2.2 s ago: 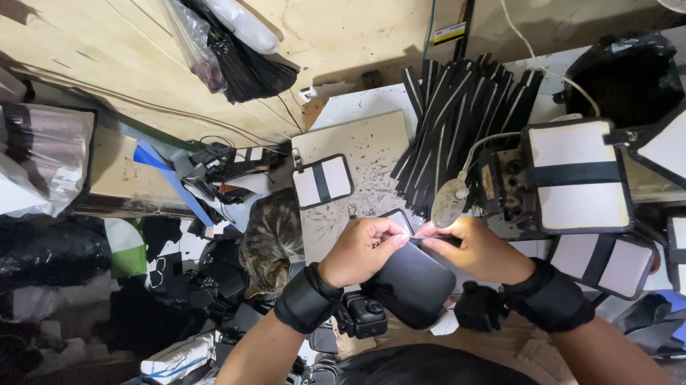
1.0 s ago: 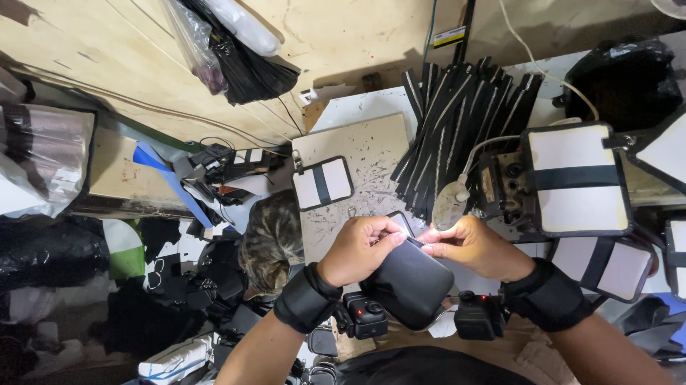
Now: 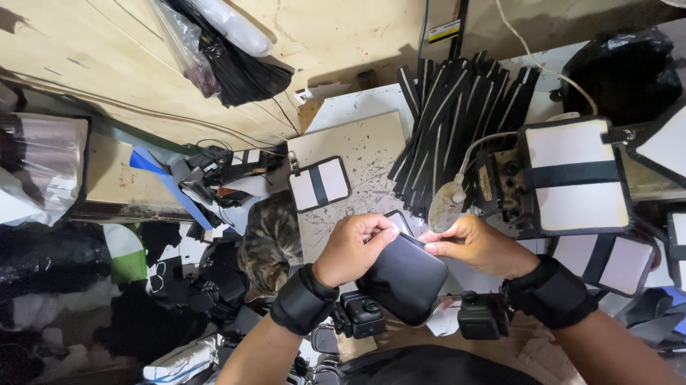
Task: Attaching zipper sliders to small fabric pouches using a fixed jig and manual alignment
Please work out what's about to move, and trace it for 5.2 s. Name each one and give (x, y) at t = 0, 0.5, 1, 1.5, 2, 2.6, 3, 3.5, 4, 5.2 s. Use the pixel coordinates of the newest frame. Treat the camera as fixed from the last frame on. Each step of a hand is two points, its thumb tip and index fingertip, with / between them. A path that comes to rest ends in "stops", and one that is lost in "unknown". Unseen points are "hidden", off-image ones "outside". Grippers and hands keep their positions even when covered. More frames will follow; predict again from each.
black pouch with white lining and zipper edge: (404, 279) (404, 278) (403, 277) (402, 278) (401, 274) (402, 276) (401, 273) (401, 268) (403, 269) (404, 241)
left hand: (394, 227)/(401, 229) (393, 227)/(400, 228) (392, 227)/(399, 229) (392, 227)/(399, 228) (390, 226)/(397, 222) (389, 226)/(398, 225) (388, 224)/(394, 226) (387, 221)/(392, 221) (391, 226)/(394, 228) (361, 224)/(364, 229)
right hand: (425, 248)/(415, 243) (426, 249)/(419, 246) (430, 249)/(420, 242) (427, 251)/(418, 244) (429, 254)/(416, 250) (433, 253)/(423, 256) (437, 256)/(429, 259) (438, 256)/(430, 255) (422, 249)/(423, 245) (421, 234)/(464, 234)

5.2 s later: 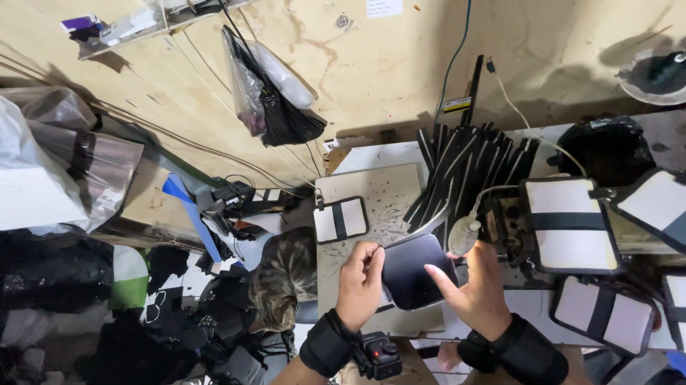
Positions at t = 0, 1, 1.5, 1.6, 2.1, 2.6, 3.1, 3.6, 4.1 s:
black pouch with white lining and zipper edge: (416, 272) (423, 300) (428, 301) (429, 300) (427, 296) (414, 293) (416, 289) (416, 308) (419, 323)
left hand: (379, 252)/(381, 258) (414, 268)/(408, 265) (398, 279)/(395, 280) (394, 281)/(389, 280) (389, 279)/(383, 278) (399, 263)/(384, 265) (398, 260)/(390, 260) (411, 277)/(409, 266) (424, 296)/(421, 290)
right hand: (431, 268)/(469, 269) (429, 283)/(432, 288) (437, 275)/(435, 278) (439, 274)/(438, 278) (436, 276)/(435, 276) (426, 279)/(426, 267) (445, 257)/(437, 258) (438, 274)/(431, 256) (433, 279)/(435, 284)

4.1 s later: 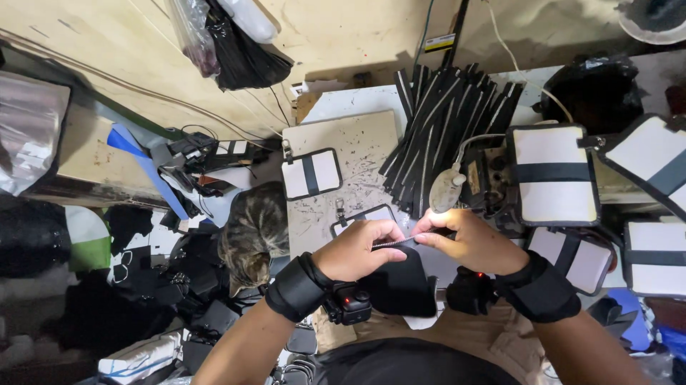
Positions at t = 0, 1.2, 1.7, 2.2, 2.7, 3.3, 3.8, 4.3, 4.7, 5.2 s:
black pouch with white lining and zipper edge: (399, 280) (403, 272) (405, 278) (407, 248) (406, 237) (407, 234) (411, 236) (412, 242) (413, 246) (415, 248)
left hand: (405, 253)/(401, 247) (403, 244)/(403, 237) (407, 244)/(408, 240) (398, 225)/(395, 224) (395, 225)/(392, 227) (397, 228)/(397, 229) (401, 232)/(404, 230) (403, 234)/(411, 230) (406, 238)/(412, 238) (406, 240)/(414, 241)
right hand: (415, 235)/(415, 240) (418, 231)/(422, 226) (415, 236)/(423, 235) (422, 220)/(415, 211) (420, 223)/(413, 212) (425, 228)/(419, 220) (424, 233)/(425, 230) (423, 240)/(423, 235) (422, 250)/(420, 237) (421, 249)/(420, 243)

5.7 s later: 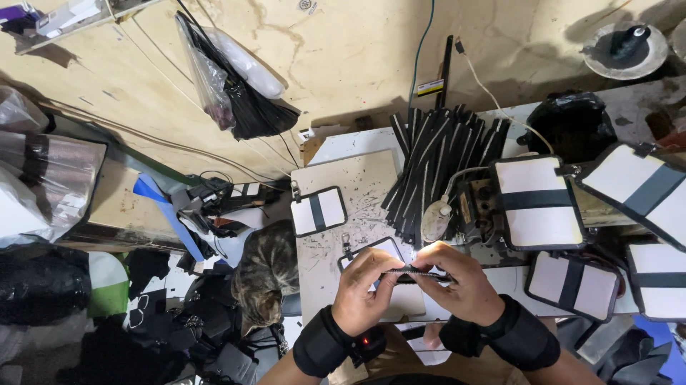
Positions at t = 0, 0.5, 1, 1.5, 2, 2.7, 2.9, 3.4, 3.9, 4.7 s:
black pouch with white lining and zipper edge: (407, 274) (407, 277) (408, 282) (407, 284) (407, 286) (403, 260) (405, 241) (377, 209) (374, 211) (372, 217)
left hand: (395, 267)/(403, 267) (398, 272)/(402, 270) (401, 276)/(403, 279) (399, 276)/(400, 278) (404, 279)/(404, 276) (405, 287)/(389, 255) (364, 241)/(357, 253) (376, 237)/(381, 244) (374, 244)/(378, 233) (372, 250)/(375, 239)
right hand: (416, 275)/(414, 268) (415, 279)/(415, 271) (415, 284)/(416, 279) (413, 285)/(411, 278) (412, 285)/(412, 277) (413, 270)/(413, 266) (419, 258)/(412, 258) (409, 265)/(430, 254) (403, 261)/(411, 255) (401, 265)/(404, 256)

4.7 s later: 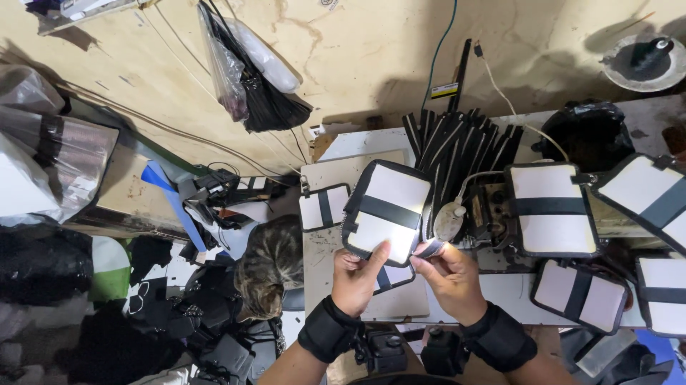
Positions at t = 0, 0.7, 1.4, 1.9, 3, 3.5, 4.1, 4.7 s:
black pouch with white lining and zipper edge: (388, 213) (386, 220) (389, 224) (393, 226) (392, 225) (392, 226) (393, 227) (398, 229)
left hand: (388, 245)/(391, 234) (385, 252)/(389, 247) (387, 254)/(391, 245) (392, 258)/(394, 243) (386, 255)/(392, 253) (390, 256)/(389, 240) (392, 256)/(391, 244) (393, 260)/(394, 264)
right hand: (414, 262)/(417, 254) (424, 253)/(432, 256) (423, 250)/(429, 251) (420, 246)/(421, 264) (412, 270)/(410, 275) (410, 268)/(407, 272) (404, 274)/(405, 276) (414, 273)/(414, 284)

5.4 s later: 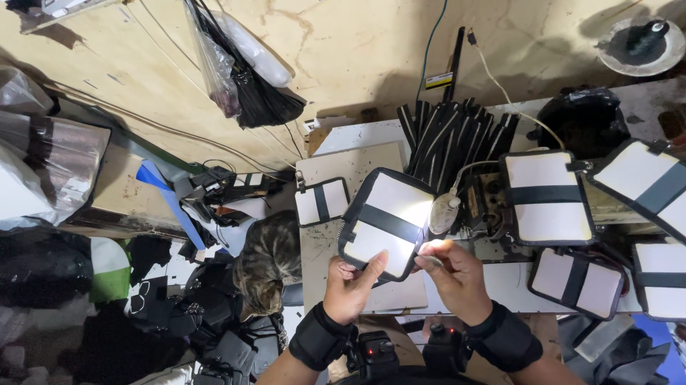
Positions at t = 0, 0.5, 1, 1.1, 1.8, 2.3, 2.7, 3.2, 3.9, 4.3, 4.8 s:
black pouch with white lining and zipper edge: (388, 225) (388, 226) (391, 226) (391, 228) (389, 226) (390, 224) (388, 228) (387, 240) (386, 266) stops
left hand: (386, 257)/(389, 253) (386, 258)/(389, 249) (386, 257)/(390, 248) (387, 257)/(390, 252) (384, 255)/(386, 258) (385, 255)/(385, 264) (389, 264)/(392, 267) (378, 271)/(326, 211) (368, 249)/(342, 268) (370, 250)/(344, 270) (368, 249)/(366, 259)
right hand: (418, 261)/(421, 259) (420, 252)/(426, 259) (417, 251)/(416, 262) (415, 255)/(416, 266) (401, 281)/(391, 266) (401, 280)/(394, 269) (412, 260)/(424, 275) (420, 247)/(407, 246) (425, 248)/(423, 258) (428, 245)/(424, 259) (424, 255)/(423, 262)

